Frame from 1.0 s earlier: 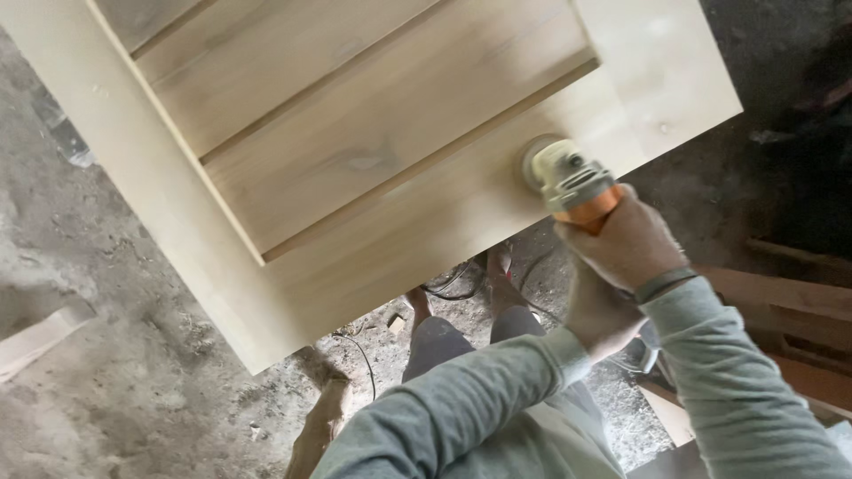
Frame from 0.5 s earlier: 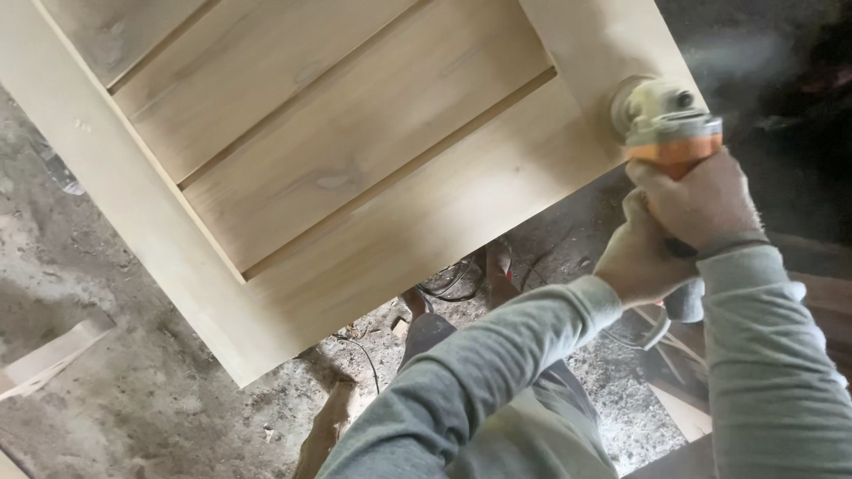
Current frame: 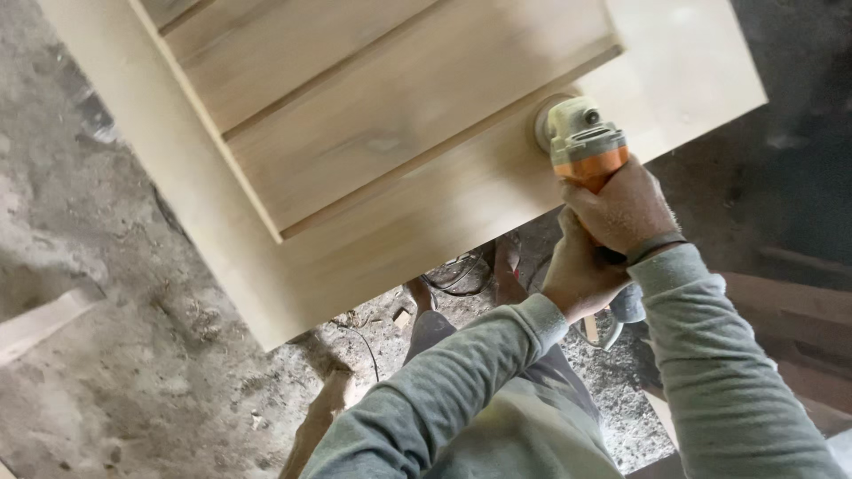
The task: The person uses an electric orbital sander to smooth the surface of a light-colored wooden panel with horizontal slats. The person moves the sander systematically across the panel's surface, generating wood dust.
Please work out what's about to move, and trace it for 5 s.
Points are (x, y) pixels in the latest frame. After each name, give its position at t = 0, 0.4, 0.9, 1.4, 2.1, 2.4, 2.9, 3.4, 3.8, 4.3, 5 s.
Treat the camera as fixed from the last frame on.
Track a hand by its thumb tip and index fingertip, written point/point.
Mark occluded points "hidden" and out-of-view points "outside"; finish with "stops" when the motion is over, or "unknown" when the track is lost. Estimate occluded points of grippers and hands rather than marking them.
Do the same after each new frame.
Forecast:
orange and grey electric sander: (591, 162) (486, 191) (350, 249) (346, 294) (516, 245) (591, 228) (710, 167) (659, 195) (560, 234) (429, 273) (326, 297)
left hand: (658, 262)/(595, 217) (549, 283)/(500, 240) (413, 313)/(388, 276) (419, 335)/(404, 316) (593, 328)/(570, 287) (674, 313)/(644, 274) (779, 277)/(715, 224) (705, 303)/(639, 234) (608, 333)/(559, 275) (476, 361)/(438, 305) (405, 346)/(391, 323)
right hand: (569, 188)/(588, 171) (464, 216)/(489, 198) (337, 273)/(366, 245) (335, 319)/(361, 288) (498, 274)/(534, 245) (563, 251)/(601, 224) (676, 192)/(702, 172) (627, 210)/(645, 198) (529, 249)/(554, 229) (401, 293)/(436, 268) (325, 323)/(348, 294)

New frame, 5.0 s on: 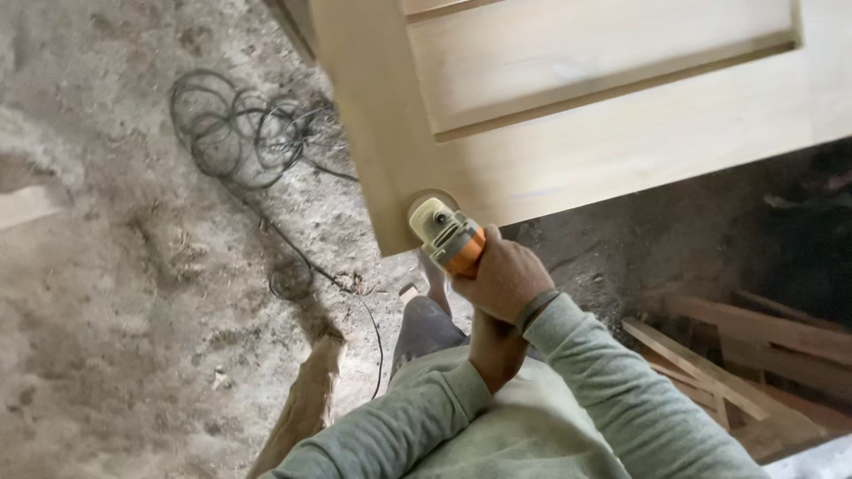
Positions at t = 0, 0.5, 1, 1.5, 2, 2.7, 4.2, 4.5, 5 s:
orange and grey electric sander: (461, 250) (660, 198) (819, 183) (825, 162) (668, 151) (492, 206) (738, 213) (690, 230) (536, 232)
left hand: (544, 312)/(526, 288) (521, 212)/(502, 169) (504, 195)/(470, 144) (496, 197)/(463, 149) (473, 166)/(435, 113) (384, 177)/(346, 136) (556, 195)/(548, 140) (523, 197)/(513, 145) (369, 214)/(327, 174)
right hand: (459, 277)/(486, 251) (635, 226)/(653, 201) (785, 197)/(799, 188) (793, 169)/(806, 169) (640, 177)/(656, 165) (501, 237)/(522, 212) (713, 233)/(726, 223) (670, 248)/(690, 239) (532, 258)/(553, 239)

